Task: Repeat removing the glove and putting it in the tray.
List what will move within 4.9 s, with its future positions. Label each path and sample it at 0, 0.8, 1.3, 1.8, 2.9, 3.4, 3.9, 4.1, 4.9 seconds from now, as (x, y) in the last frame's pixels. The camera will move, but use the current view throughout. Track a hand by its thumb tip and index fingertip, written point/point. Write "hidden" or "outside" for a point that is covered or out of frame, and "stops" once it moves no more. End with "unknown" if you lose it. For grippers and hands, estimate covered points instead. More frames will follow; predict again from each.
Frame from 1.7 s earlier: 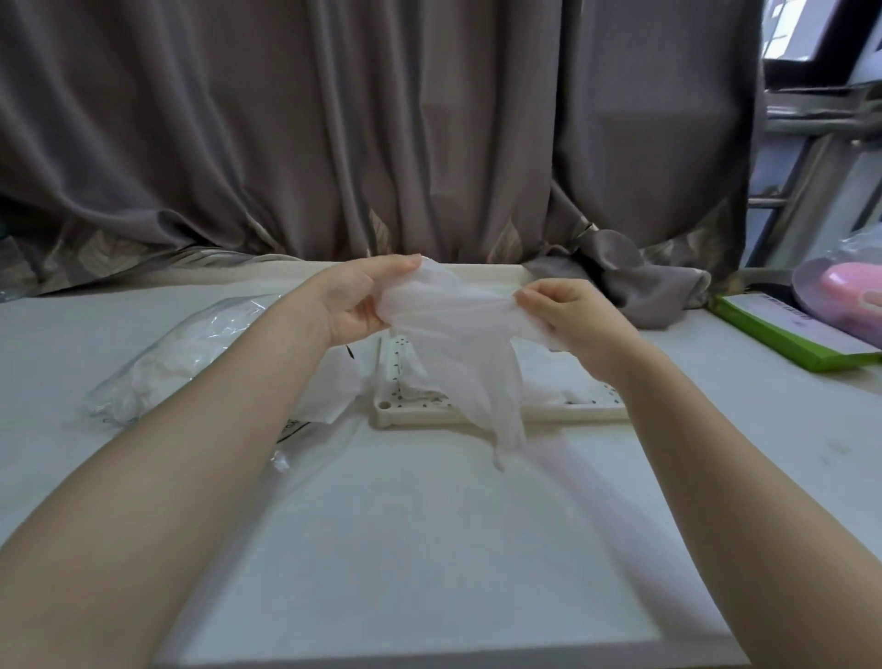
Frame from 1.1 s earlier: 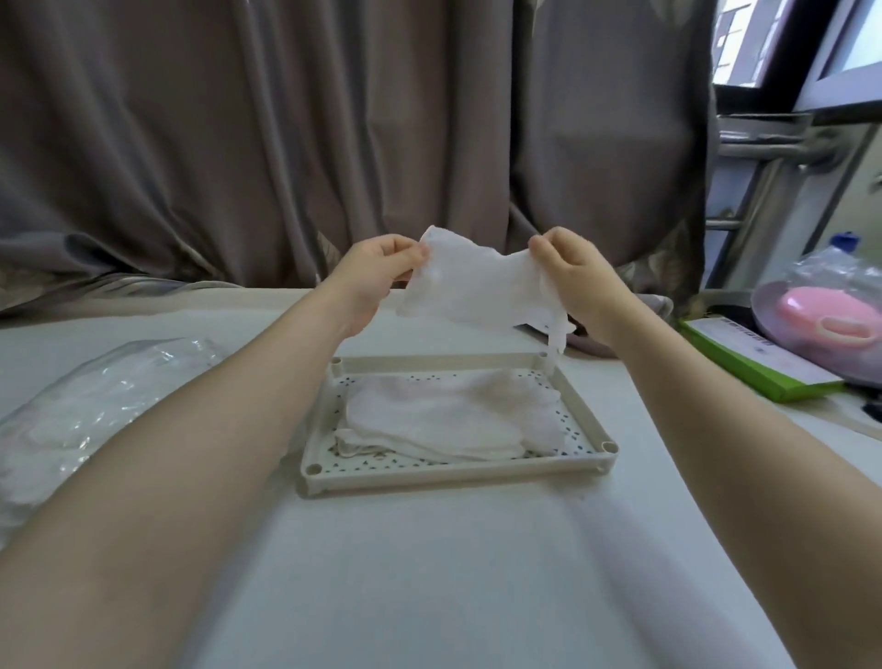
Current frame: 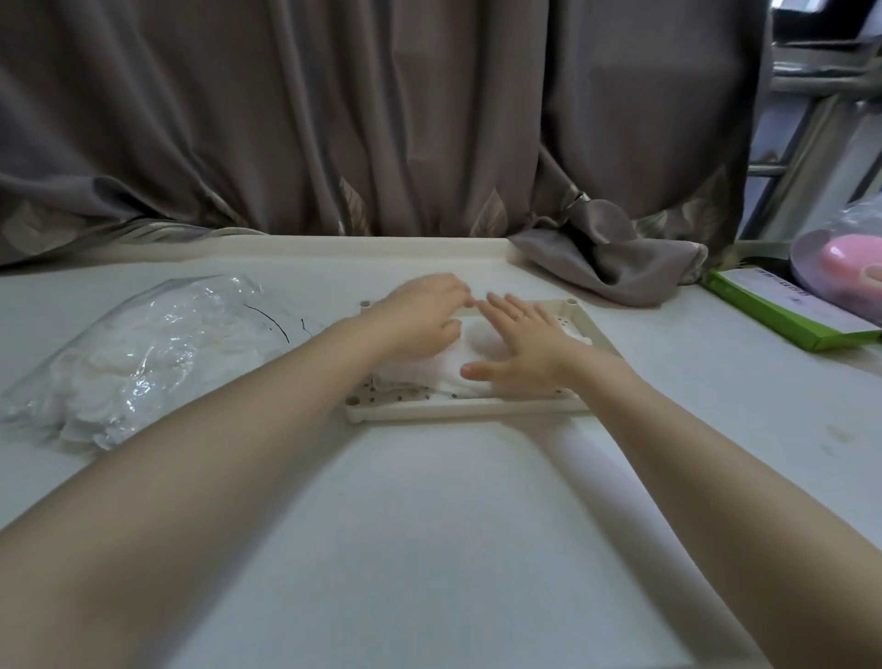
white disposable glove: hidden (248, 398) (204, 411) (228, 375) (429, 393) (550, 338) (493, 352) (494, 366) (494, 366)
left hand: (461, 318)/(474, 291) (252, 323)/(291, 318) (287, 393)/(271, 381) (240, 340)/(234, 351) (391, 286)/(380, 292) (423, 299)/(429, 276) (416, 300)/(412, 274) (442, 300)/(453, 266) (327, 295)/(354, 286)
right hand: (461, 369)/(480, 296) (319, 369)/(306, 371) (266, 365)/(279, 375) (338, 281)/(325, 298) (437, 329)/(423, 301) (582, 296)/(567, 319) (533, 314)/(535, 312) (489, 310)/(494, 279) (340, 403)/(339, 372)

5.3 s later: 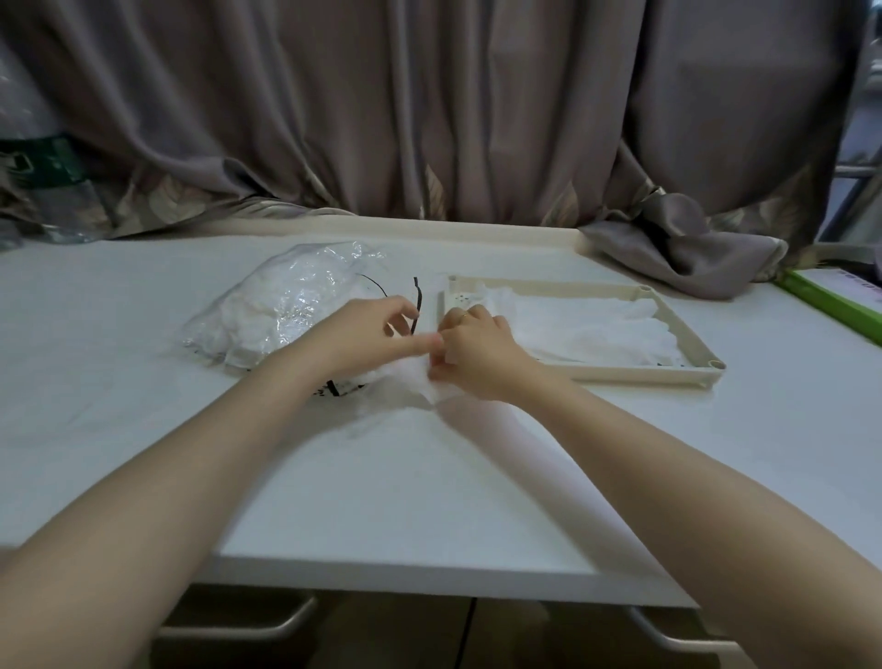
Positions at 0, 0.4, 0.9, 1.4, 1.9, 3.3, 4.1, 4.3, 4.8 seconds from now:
white disposable glove: (411, 375) (448, 307) (476, 340) (544, 306) (544, 273) (543, 324) (564, 317) (578, 323) (548, 319)
left hand: (439, 342)/(424, 322) (415, 282)/(423, 287) (508, 258)/(505, 286) (514, 280)/(511, 263) (591, 182)/(588, 199) (515, 288)/(490, 307) (573, 319)/(548, 308) (576, 328)/(557, 303) (549, 331)/(522, 298)
right hand: (428, 364)/(430, 361) (502, 257)/(506, 272) (484, 309)/(474, 268) (572, 282)/(574, 285) (561, 258)/(538, 244) (572, 349)/(581, 296) (593, 317)/(597, 290) (610, 286)/(604, 287) (546, 334)/(555, 307)

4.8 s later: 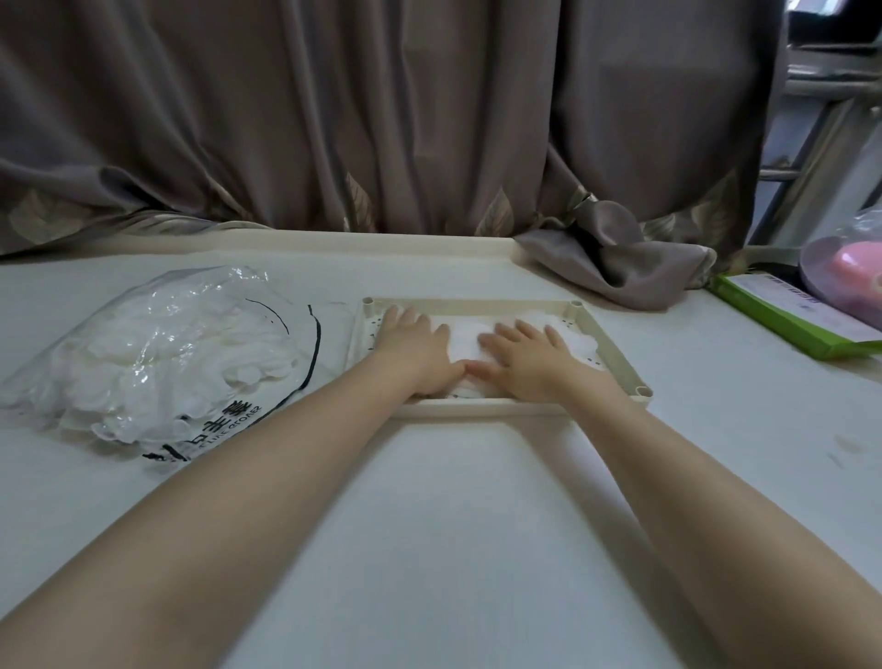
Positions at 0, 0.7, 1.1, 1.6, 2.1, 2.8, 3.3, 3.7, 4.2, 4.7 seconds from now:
white disposable glove: (469, 345) (487, 357) (487, 357) (487, 357) (487, 357) (487, 357) hidden hidden hidden hidden
white disposable glove: hidden hidden hidden (243, 362) (231, 351) (323, 347) (368, 330) (392, 352) (460, 377) (461, 311)
clear plastic bag of gloves: (168, 361) (168, 361) (154, 360) (147, 359) (151, 360) (143, 361) (153, 347) stops
left hand: (469, 359)/(443, 320) (233, 300)/(268, 290) (191, 341)/(232, 298) (235, 355)/(246, 321) (206, 345)/(231, 295) (219, 332)/(246, 316) (341, 318)/(320, 341) (353, 338)/(355, 354) (472, 273)/(473, 299) (429, 173)/(465, 197)
right hand: (465, 363)/(479, 329) (303, 332)/(284, 334) (243, 388)/(252, 370) (258, 335)/(259, 342) (233, 343)/(237, 344) (342, 263)/(329, 285) (424, 238)/(387, 264) (480, 258)/(440, 249) (433, 261)/(440, 276) (464, 301)/(446, 309)

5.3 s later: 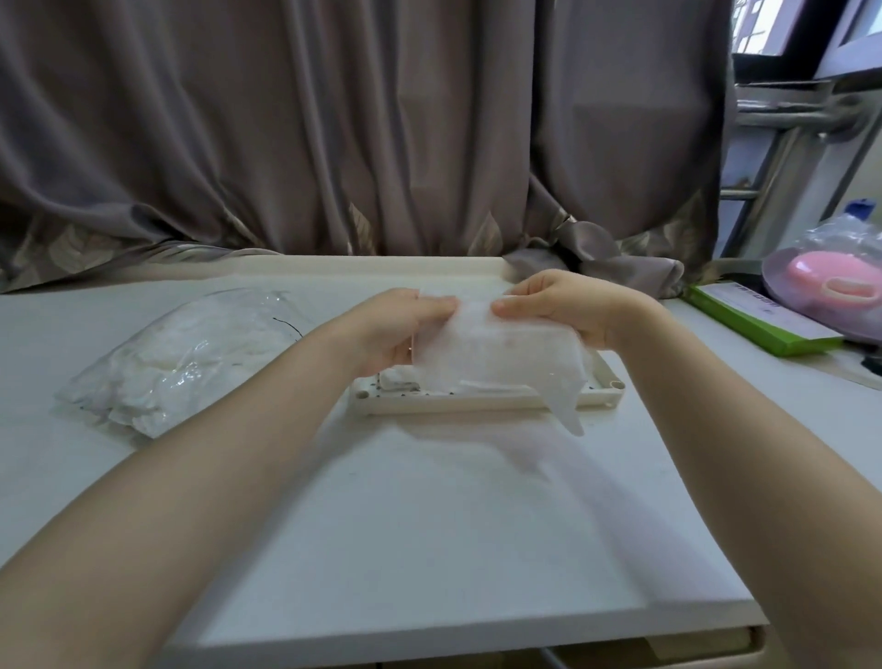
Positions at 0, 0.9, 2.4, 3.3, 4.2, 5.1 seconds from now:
white disposable glove: hidden hidden (288, 363) (323, 376) (373, 337) (422, 371)
clear plastic bag of gloves: (186, 359) (186, 359) (196, 360) (208, 367) (198, 364) (182, 360)
left hand: (461, 302)/(466, 317) (453, 304)/(454, 275) (288, 377)/(283, 328) (285, 369)/(275, 346) (256, 369)/(259, 337) (396, 356)/(366, 346)
right hand: (489, 312)/(487, 329) (493, 313)/(507, 276) (309, 368)/(309, 380) (335, 325)/(337, 335) (398, 275)/(404, 292) (497, 322)/(518, 330)

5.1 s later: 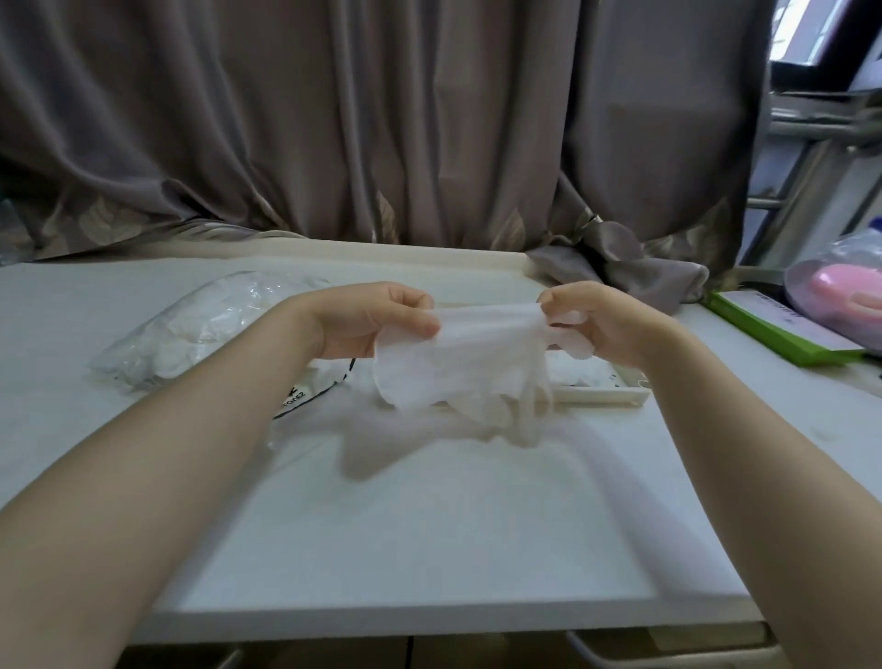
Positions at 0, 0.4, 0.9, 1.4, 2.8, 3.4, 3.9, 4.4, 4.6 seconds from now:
white disposable glove: (469, 359) (575, 355) (537, 333) (518, 349) stops
white disposable glove: hidden hidden hidden hidden hidden (323, 326) (329, 343) (335, 301) (353, 296)
left hand: (443, 343)/(417, 331) (501, 318)/(500, 316) (486, 318)/(481, 316) (468, 301)/(479, 272) (311, 331)/(307, 312) (316, 352)/(308, 351) (307, 354)/(299, 359) (297, 338)/(294, 341) (283, 344)/(275, 352)
right hand: (539, 315)/(564, 324) (569, 291)/(566, 300) (568, 296)/(569, 306) (536, 302)/(550, 269) (312, 359)/(330, 349) (358, 271)/(340, 292) (339, 339)/(346, 323) (385, 269)/(367, 280) (426, 262)/(412, 272)

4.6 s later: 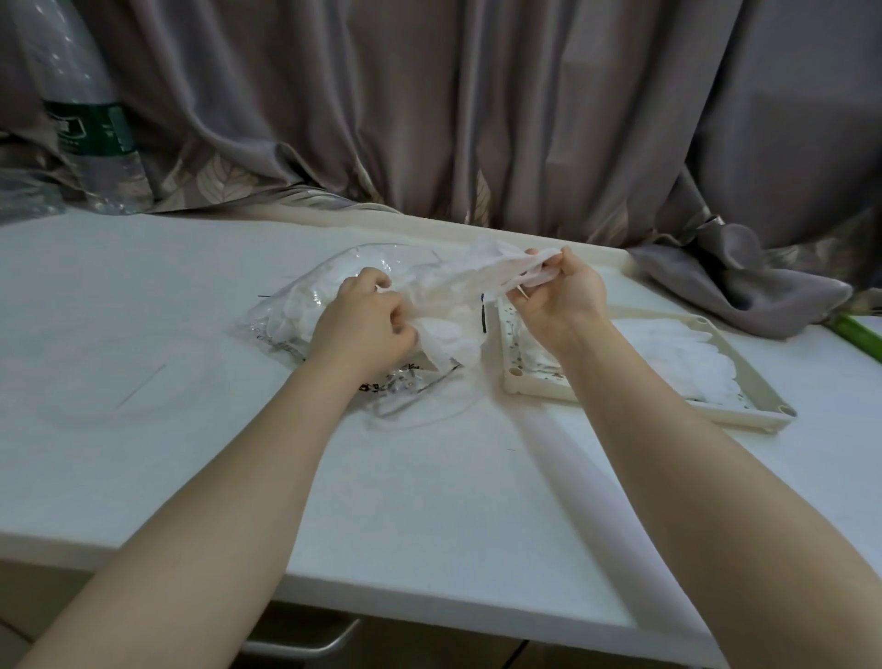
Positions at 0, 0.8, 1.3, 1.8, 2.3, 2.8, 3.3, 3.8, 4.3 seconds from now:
white disposable glove: (475, 279) (524, 283) (548, 296) (645, 305) (647, 347) (606, 377) (641, 358) (675, 350) (687, 254)
left hand: (401, 320)/(393, 327) (457, 324)/(415, 305) (478, 308)/(467, 249) (643, 295)/(638, 281) (599, 309)/(627, 313) (608, 292)/(601, 318) (603, 305)/(598, 324) (638, 263)/(663, 276) (623, 267)/(643, 257)
right hand: (555, 250)/(548, 260) (592, 251)/(594, 255) (623, 222)/(633, 232) (681, 257)/(678, 255) (677, 318)/(686, 330) (617, 340)/(617, 346) (688, 308)/(678, 309) (690, 332)/(707, 336) (735, 235)/(733, 228)

